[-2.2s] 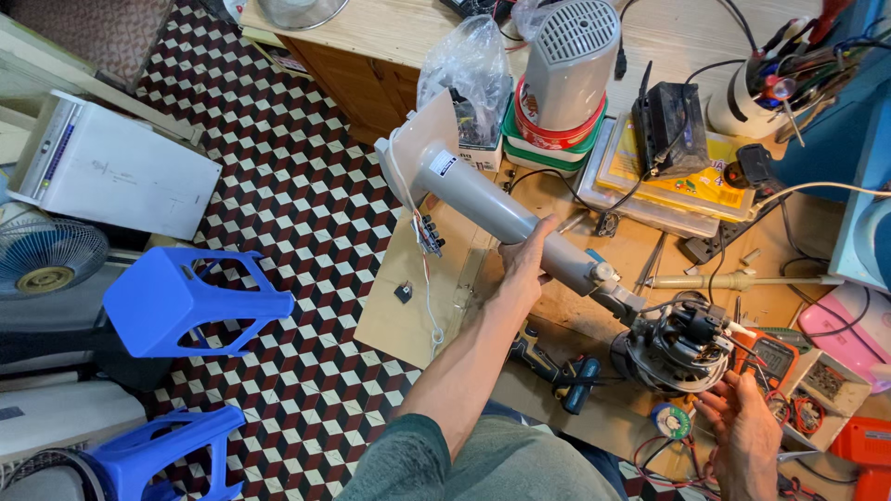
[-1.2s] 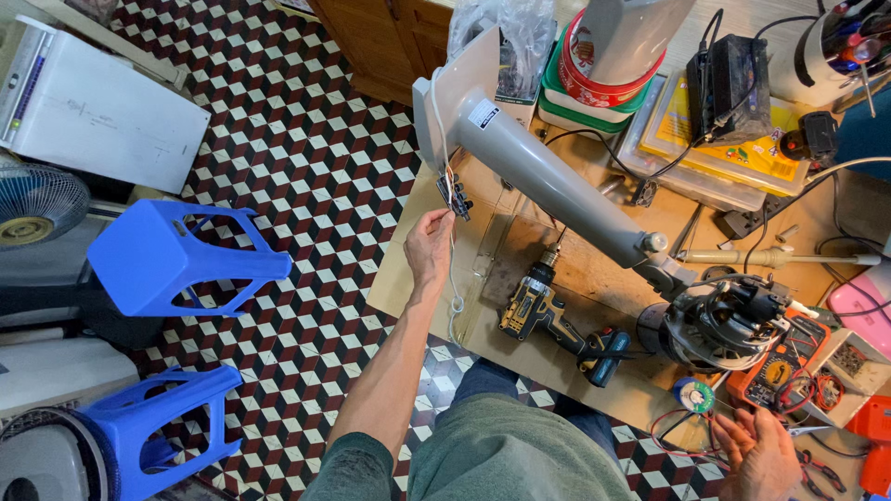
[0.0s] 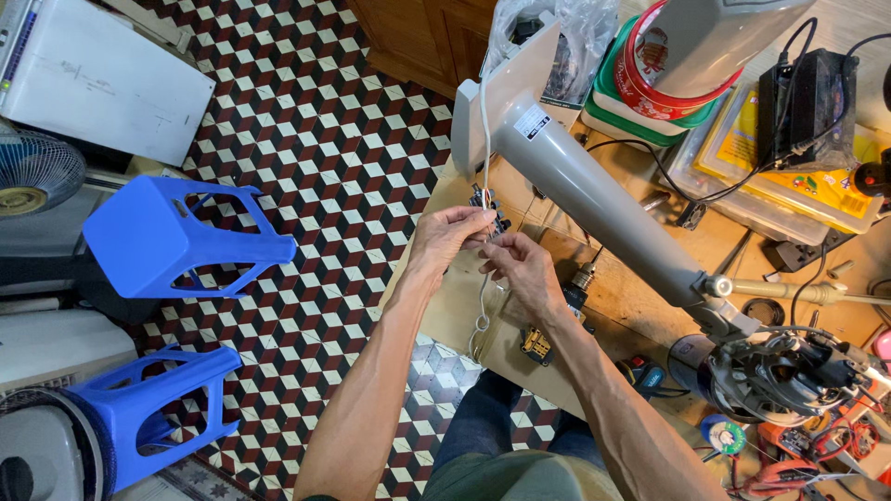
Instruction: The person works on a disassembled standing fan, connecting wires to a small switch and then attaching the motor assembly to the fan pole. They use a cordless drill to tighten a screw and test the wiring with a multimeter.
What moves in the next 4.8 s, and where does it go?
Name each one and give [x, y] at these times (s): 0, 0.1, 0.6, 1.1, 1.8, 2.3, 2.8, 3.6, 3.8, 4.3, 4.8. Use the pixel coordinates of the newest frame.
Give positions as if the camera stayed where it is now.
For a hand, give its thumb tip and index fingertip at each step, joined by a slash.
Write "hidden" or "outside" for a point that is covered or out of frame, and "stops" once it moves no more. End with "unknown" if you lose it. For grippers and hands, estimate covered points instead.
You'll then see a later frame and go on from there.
left hand: [489, 215]/[488, 219] [489, 214]/[489, 217] [490, 214]/[490, 220] [490, 216]/[488, 219] [491, 219]/[489, 223] [487, 216]/[486, 222] [497, 234]/[499, 238] [494, 234]/[497, 234] [492, 234]/[496, 236] [492, 236]/[498, 237] [496, 241]/[501, 242]
right hand: [490, 247]/[489, 247] [493, 249]/[488, 250] [491, 250]/[494, 250] [498, 254]/[497, 256] [500, 255]/[501, 248] [497, 257]/[500, 247] [505, 252]/[505, 252] [505, 254]/[508, 250] [507, 254]/[507, 250] [505, 254]/[505, 254] [508, 251]/[501, 256]

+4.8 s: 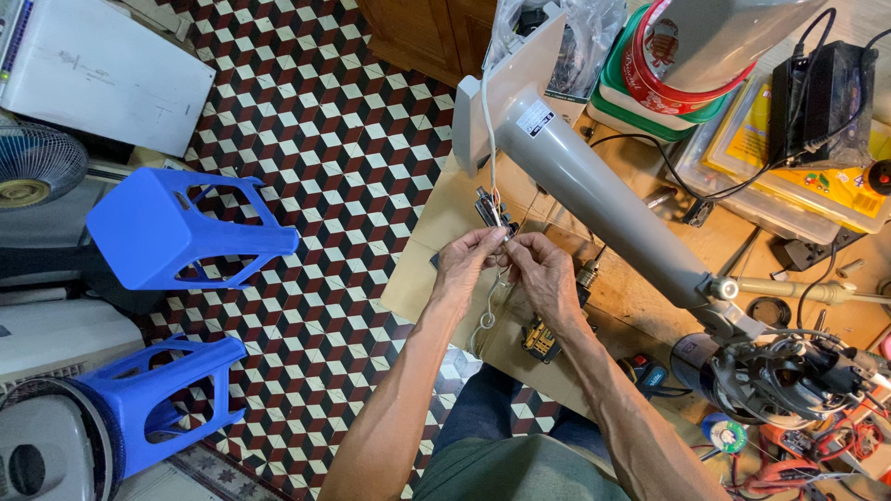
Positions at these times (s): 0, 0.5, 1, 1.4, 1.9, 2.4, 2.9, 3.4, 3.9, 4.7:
left hand: [500, 232]/[505, 234] [498, 229]/[500, 233] [502, 232]/[503, 235] [504, 233]/[505, 234] [504, 231]/[502, 236] [504, 234]/[501, 240] [508, 235]/[506, 241] [493, 252]/[497, 252] [486, 252]/[494, 251] [486, 252]/[487, 249]
right hand: [512, 243]/[505, 248] [509, 255]/[510, 254] [511, 251]/[511, 254] [510, 253]/[511, 256] [494, 199]/[494, 204] [499, 198]/[502, 204] [499, 196]/[498, 204] [492, 217]/[491, 229] [489, 228]/[489, 232] [487, 236]/[485, 241]

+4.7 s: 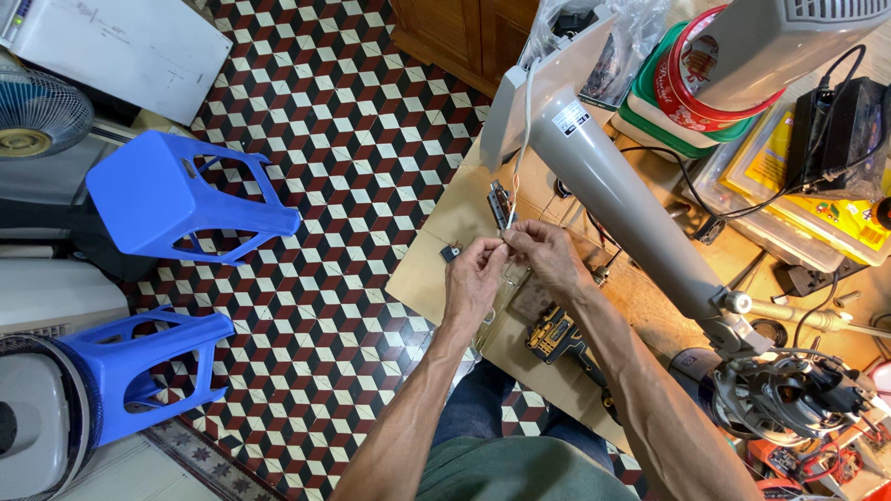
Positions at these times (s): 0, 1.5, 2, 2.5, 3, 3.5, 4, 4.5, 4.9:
grey fan stand with motor: [640, 217] [640, 217] [640, 217] [640, 217] [640, 217] [640, 217] [640, 217] [658, 226] [648, 235]
white power cord: [505, 237] [528, 245] [524, 242] [524, 237] [522, 237] [528, 239] [488, 220] [516, 247] [516, 247]
black push-button switch block: [500, 205] [529, 216] [525, 212] [524, 211] [525, 201] stops
left hand: [504, 249]/[504, 247] [533, 228]/[527, 229] [531, 227]/[524, 225] [531, 233]/[526, 231] [527, 233]/[524, 240] [534, 235]/[527, 241] [496, 206]/[489, 200] [712, 255]/[668, 258] [705, 257]/[670, 253]
right hand: [506, 235]/[502, 239] [540, 255]/[537, 255] [533, 254]/[531, 256] [530, 249]/[528, 255] [526, 246]/[525, 251] [533, 250]/[532, 253] [556, 294]/[562, 274] [862, 467]/[803, 460] [856, 436]/[803, 421]

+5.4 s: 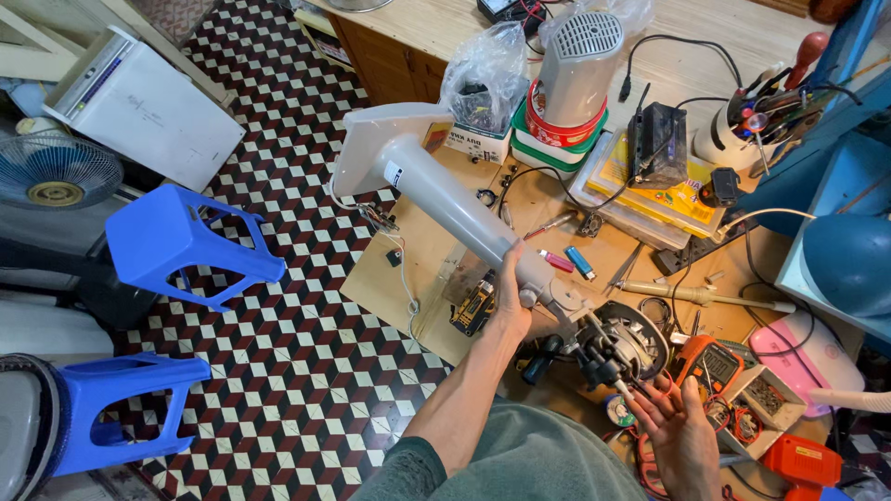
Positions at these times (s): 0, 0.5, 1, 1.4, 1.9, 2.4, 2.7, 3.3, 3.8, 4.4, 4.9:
grey fan stand with motor: [466, 223] [473, 194] [496, 203] [525, 190] [532, 191] [464, 165] [449, 163] [454, 161] [445, 156] [470, 174] [469, 181]
yellow and black cordless drill: [476, 306] [476, 306] [476, 306] [476, 306] [476, 306] [476, 306] [476, 306] [476, 306] [481, 304] [550, 443] [567, 476]
left hand: [516, 246]/[522, 249] [487, 234]/[515, 236] [490, 247]/[528, 240] [506, 242]/[555, 237] [503, 232]/[542, 224] [459, 208]/[488, 204] [455, 206]/[485, 206] [450, 198]/[487, 202] [443, 193]/[473, 197] [468, 210]/[481, 215] [459, 217]/[479, 221]
right hand: [693, 380]/[656, 380] [651, 374]/[636, 374] [640, 361]/[655, 347] [675, 351]/[690, 332] [676, 338]/[692, 316] [610, 298]/[614, 287] [595, 301]/[602, 292] [575, 364]/[582, 361] [497, 330]/[501, 320] [547, 498]/[577, 441] outside/[597, 488]

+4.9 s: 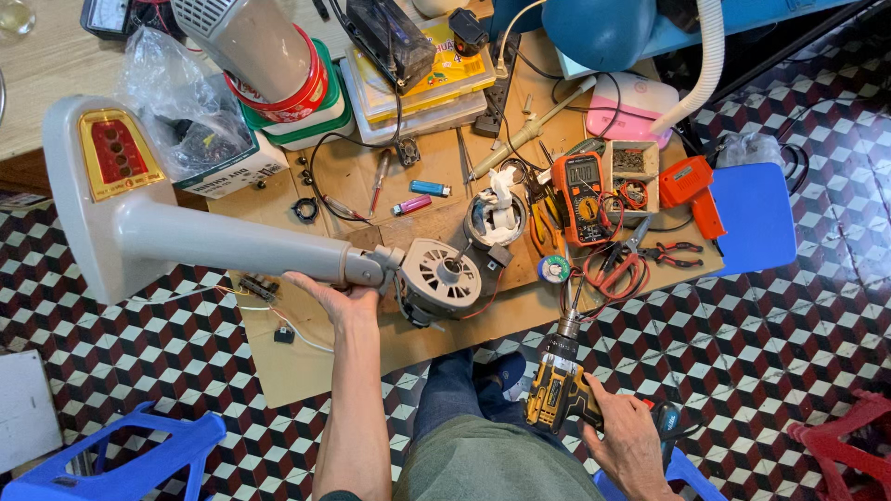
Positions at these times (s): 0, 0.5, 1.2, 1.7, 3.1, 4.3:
grey fan stand with motor: [251, 248] [282, 232] [290, 229] [301, 233] [286, 214] [286, 214]
yellow and black cordless drill: [561, 390] [570, 376] [583, 369] [673, 345] [762, 210] [762, 210]
tin can stuffed with white tissue: [494, 220] [494, 220] [494, 220] [494, 220] [494, 220] [474, 159]
left hand: [286, 276]/[315, 251] [315, 274]/[340, 252] [354, 267]/[371, 261] [380, 273]/[391, 269] [774, 237]/[744, 221] [406, 351]/[404, 345]
right hand: [584, 427]/[588, 373] [587, 417]/[597, 361] [594, 414]/[618, 365] [657, 392]/[699, 355] [771, 223]/[794, 200] [500, 143]/[504, 173]

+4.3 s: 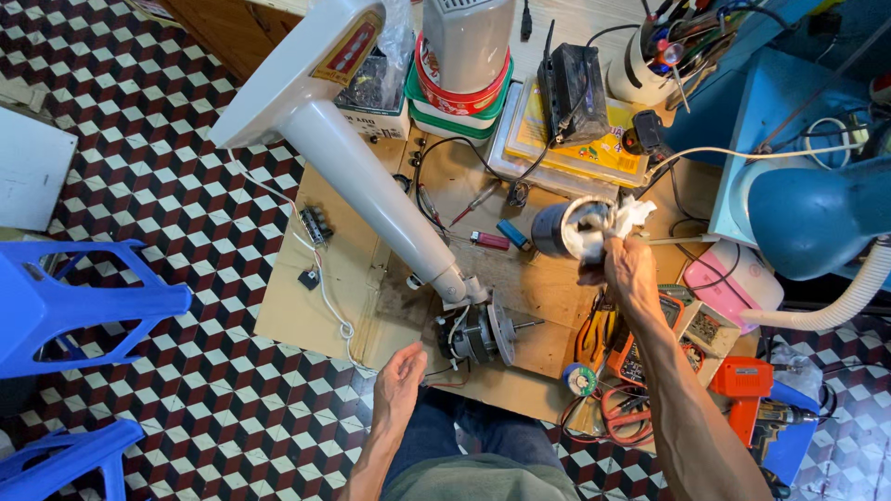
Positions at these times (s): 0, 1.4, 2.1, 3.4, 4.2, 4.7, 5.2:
tin can stuffed with white tissue: [575, 230] [584, 210] stops
left hand: [423, 354]/[421, 345] [467, 370]/[462, 361] [411, 337]/[409, 333] [598, 304]/[596, 294] [573, 236]/[570, 238] [538, 201]/[540, 206] [415, 301]/[424, 304]
right hand: [608, 234]/[594, 258] [595, 320]/[589, 313] [538, 238]/[543, 229] [613, 308]/[622, 287] [660, 286]/[650, 280] [631, 311]/[618, 309] [552, 313]/[546, 318]

